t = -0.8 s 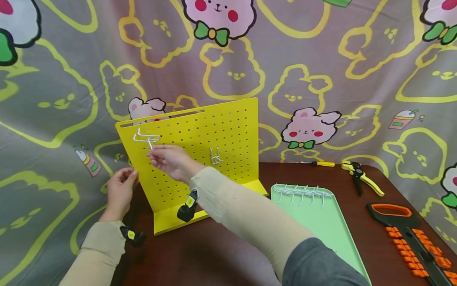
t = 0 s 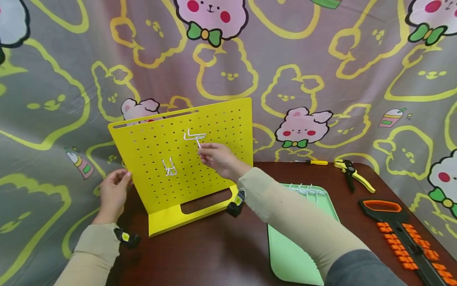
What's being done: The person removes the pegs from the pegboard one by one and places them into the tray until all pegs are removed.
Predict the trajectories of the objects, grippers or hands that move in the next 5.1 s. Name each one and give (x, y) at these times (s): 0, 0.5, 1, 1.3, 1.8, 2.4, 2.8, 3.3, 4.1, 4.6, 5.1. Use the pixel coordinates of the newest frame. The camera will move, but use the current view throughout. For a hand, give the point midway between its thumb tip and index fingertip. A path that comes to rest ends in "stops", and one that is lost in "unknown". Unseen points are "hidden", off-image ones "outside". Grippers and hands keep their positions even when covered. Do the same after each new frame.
white metal peg hook: (194, 137) (241, 140) (275, 160) (280, 178) (281, 194) (277, 201) stops
right hand: (198, 148) (245, 151) (278, 171) (282, 188) (285, 204) (280, 210) (281, 211) (269, 180) (232, 159) (216, 158) (212, 160)

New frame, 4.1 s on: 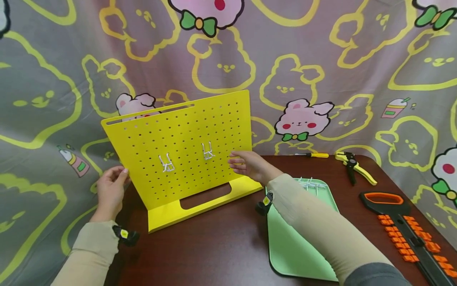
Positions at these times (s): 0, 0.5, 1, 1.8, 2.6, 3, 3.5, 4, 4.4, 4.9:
white metal peg hook: (208, 153) (208, 153) (208, 153) (208, 153) (233, 149) (258, 157) (282, 175) (290, 190) (290, 194) (291, 198)
right hand: (230, 154) (213, 154) (210, 155) (208, 156) (232, 159) (260, 167) (283, 186) (291, 201) (291, 203) (293, 204)

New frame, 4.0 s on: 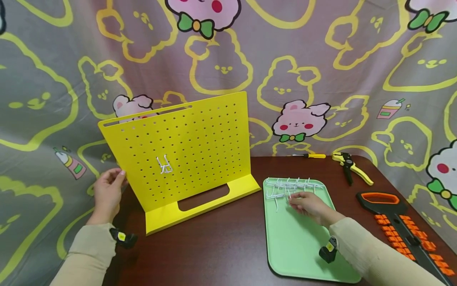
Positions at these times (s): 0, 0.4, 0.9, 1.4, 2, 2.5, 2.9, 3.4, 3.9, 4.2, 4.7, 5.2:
right hand: (289, 201) (289, 204) (291, 205) (274, 180) (231, 166) (196, 162) (179, 163) (165, 168) (158, 171) (158, 171) (159, 173) (157, 176)

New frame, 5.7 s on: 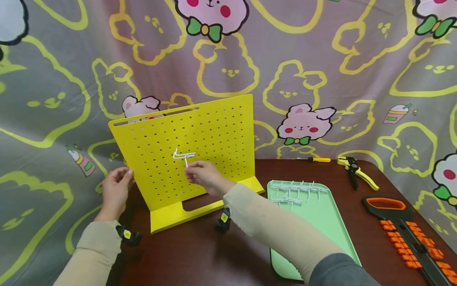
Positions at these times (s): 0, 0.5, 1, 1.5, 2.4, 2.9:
white metal peg hook: (184, 156) (233, 156) (275, 163) (304, 178) (306, 197) (305, 202)
right hand: (184, 170) (235, 169) (277, 174) (304, 189) (306, 208) (306, 210)

